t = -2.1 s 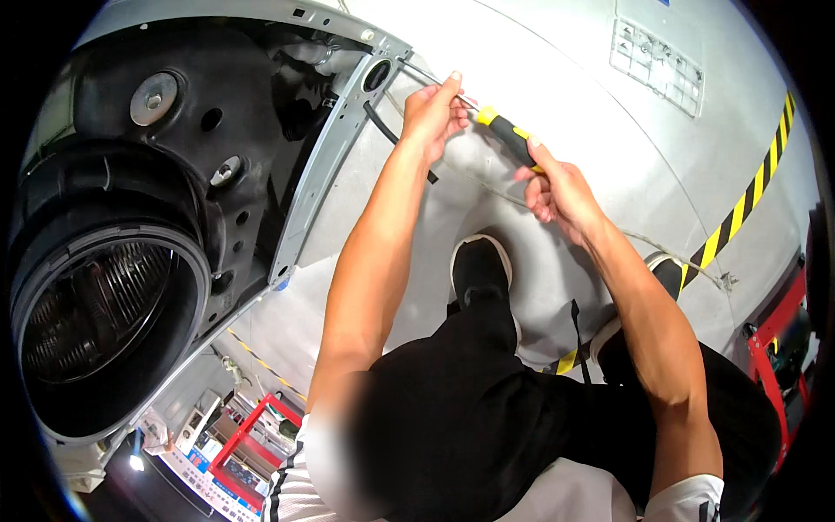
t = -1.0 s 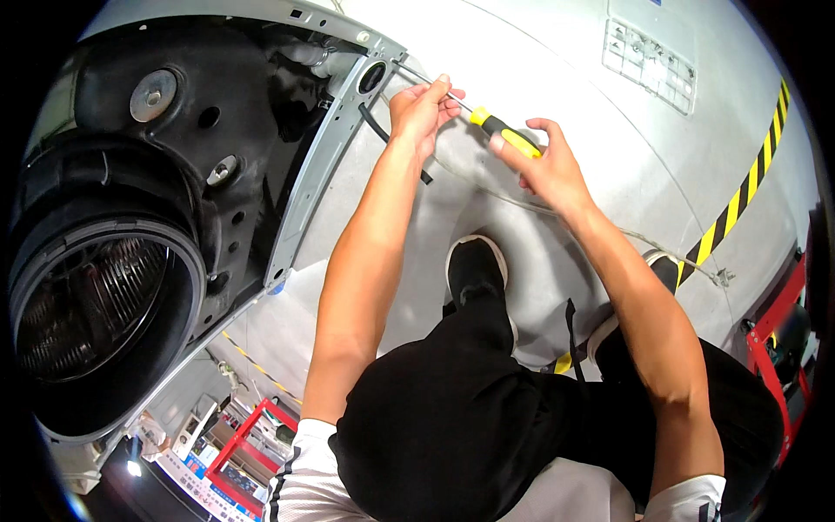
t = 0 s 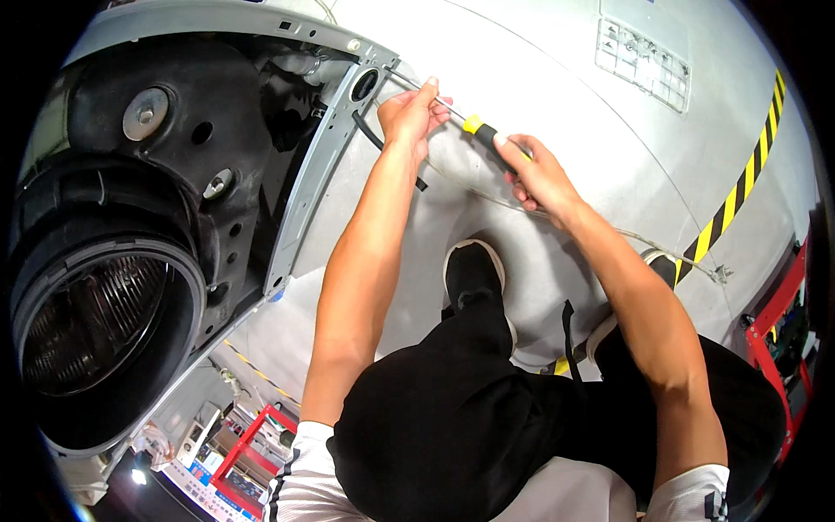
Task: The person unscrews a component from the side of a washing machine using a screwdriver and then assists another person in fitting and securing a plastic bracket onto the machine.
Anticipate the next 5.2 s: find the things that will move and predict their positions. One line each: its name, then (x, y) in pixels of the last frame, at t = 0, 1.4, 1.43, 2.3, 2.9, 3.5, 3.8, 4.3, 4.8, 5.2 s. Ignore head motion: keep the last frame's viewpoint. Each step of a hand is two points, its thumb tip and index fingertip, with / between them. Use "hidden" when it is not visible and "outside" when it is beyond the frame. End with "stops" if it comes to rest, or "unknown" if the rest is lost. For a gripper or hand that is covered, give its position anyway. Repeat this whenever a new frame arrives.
yellow and black screwdriver: (470, 123) (543, 101) (555, 98) (485, 120) (480, 127) (475, 128) (475, 130) (469, 132) (478, 124) (471, 128)
left hand: (436, 79)/(437, 93) (473, 162)/(478, 166) (475, 166)/(480, 170) (427, 80)/(441, 76) (425, 83)/(439, 79) (425, 83)/(437, 82) (429, 82)/(439, 85) (424, 80)/(431, 86) (426, 71)/(427, 83) (422, 75)/(423, 88)
right hand: (503, 143)/(513, 140) (570, 118)/(570, 104) (583, 112)/(582, 99) (502, 145)/(508, 141) (492, 149)/(497, 148) (493, 153)/(502, 154) (498, 171)/(515, 155) (508, 154)/(500, 168) (508, 135)/(490, 149) (493, 149)/(483, 159)

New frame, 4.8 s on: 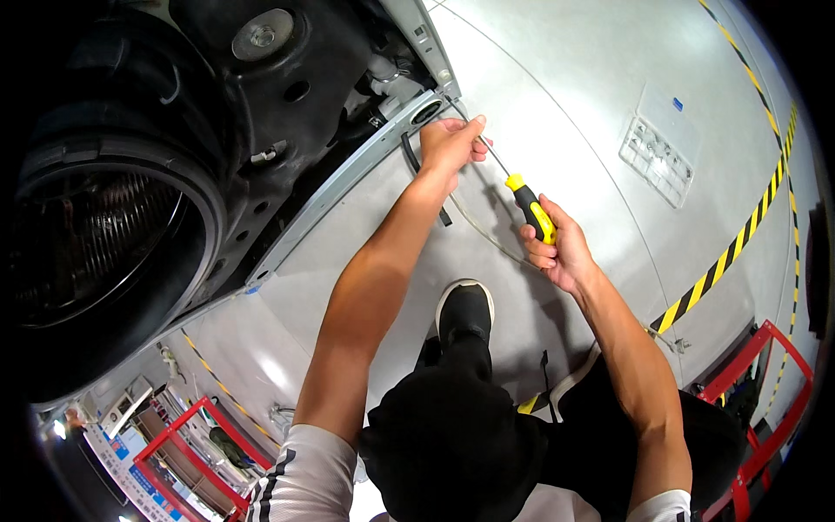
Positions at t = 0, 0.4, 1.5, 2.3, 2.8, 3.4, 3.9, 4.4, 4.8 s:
yellow and black screwdriver: (513, 180) (506, 182) (536, 176) (699, 263) stops
left hand: (482, 120)/(477, 130) (478, 122)/(472, 133) (499, 176)/(500, 186) (515, 214)/(510, 220) (520, 265)/(507, 264) outside unknown
right hand: (540, 198)/(517, 205) (523, 206)/(510, 212) (552, 195)/(558, 207) (684, 283)/(695, 287) (718, 348)/(716, 338) (732, 506)/(737, 499) (766, 451)/(770, 440) unknown

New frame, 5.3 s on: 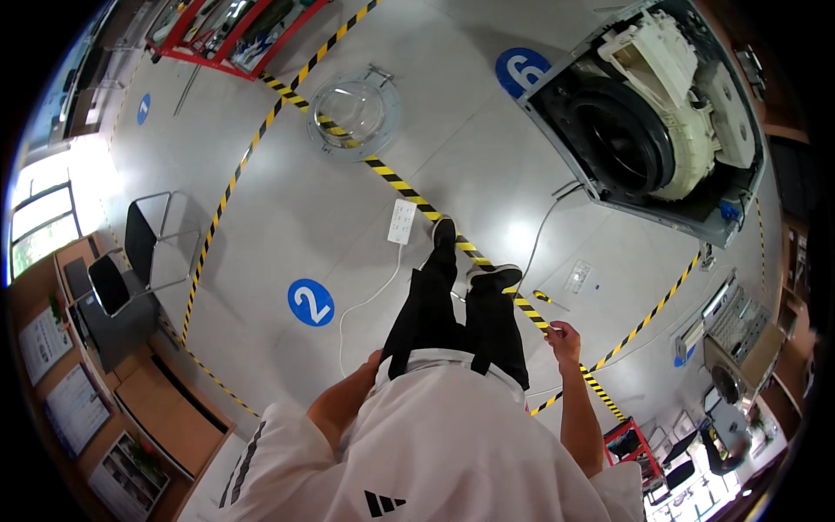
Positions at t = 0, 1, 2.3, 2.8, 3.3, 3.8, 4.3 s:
right hand: (548, 329)/(551, 325) (479, 376)/(475, 375) (510, 369)/(512, 368) (508, 367)/(509, 367) (532, 366)/(531, 364) (529, 363)/(527, 362) (522, 366)/(519, 365)

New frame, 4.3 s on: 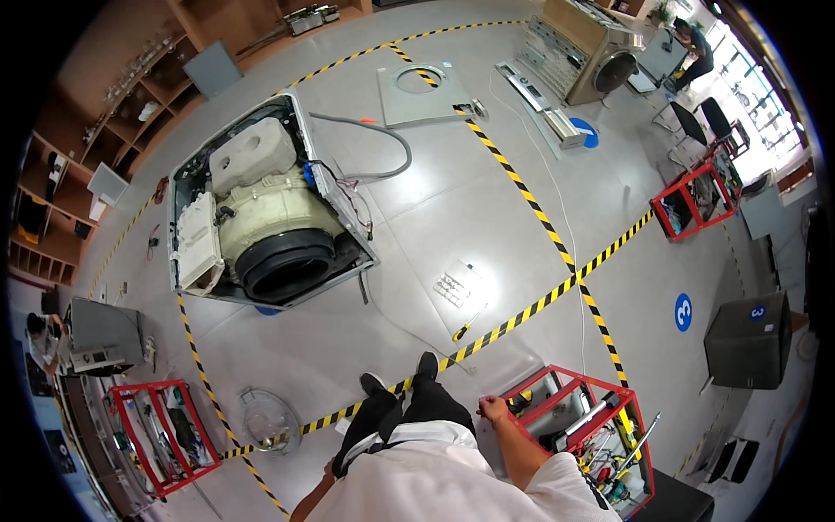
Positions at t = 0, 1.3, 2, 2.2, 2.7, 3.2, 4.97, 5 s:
left hand: (352, 462)/(340, 453) (361, 463)/(354, 453) (376, 467)/(375, 465) (385, 470)/(385, 469) (380, 458)/(386, 457) (406, 467)/(410, 462) (240, 329)/(242, 335) (241, 328)/(241, 334)
right hand: (480, 399)/(480, 401) (489, 395)/(488, 397) (492, 378)/(492, 379) (483, 359)/(484, 360) (439, 340)/(442, 339) (371, 352)/(369, 348) (348, 430)/(346, 430) (345, 431)/(343, 432)

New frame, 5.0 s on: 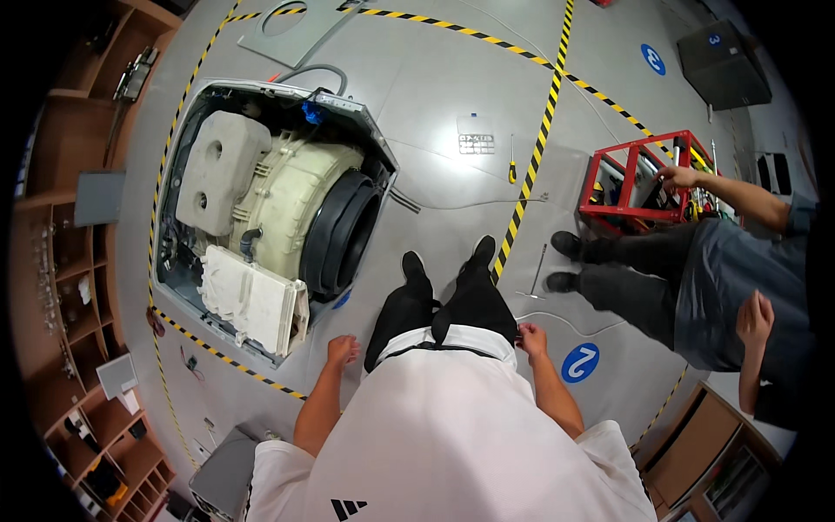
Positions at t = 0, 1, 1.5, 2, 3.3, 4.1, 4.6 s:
left hand: (352, 334)/(356, 338) (365, 320)/(368, 324) (363, 313)/(367, 318) (359, 326)/(363, 331) (355, 332)/(359, 334) (401, 355)/(404, 358) (398, 352)/(401, 355)
right hand: (519, 323)/(517, 326) (520, 308)/(518, 309) (518, 305)/(516, 307) (511, 299)/(509, 301) (519, 323)/(517, 325) (547, 326)/(545, 327) (552, 314)/(550, 316)

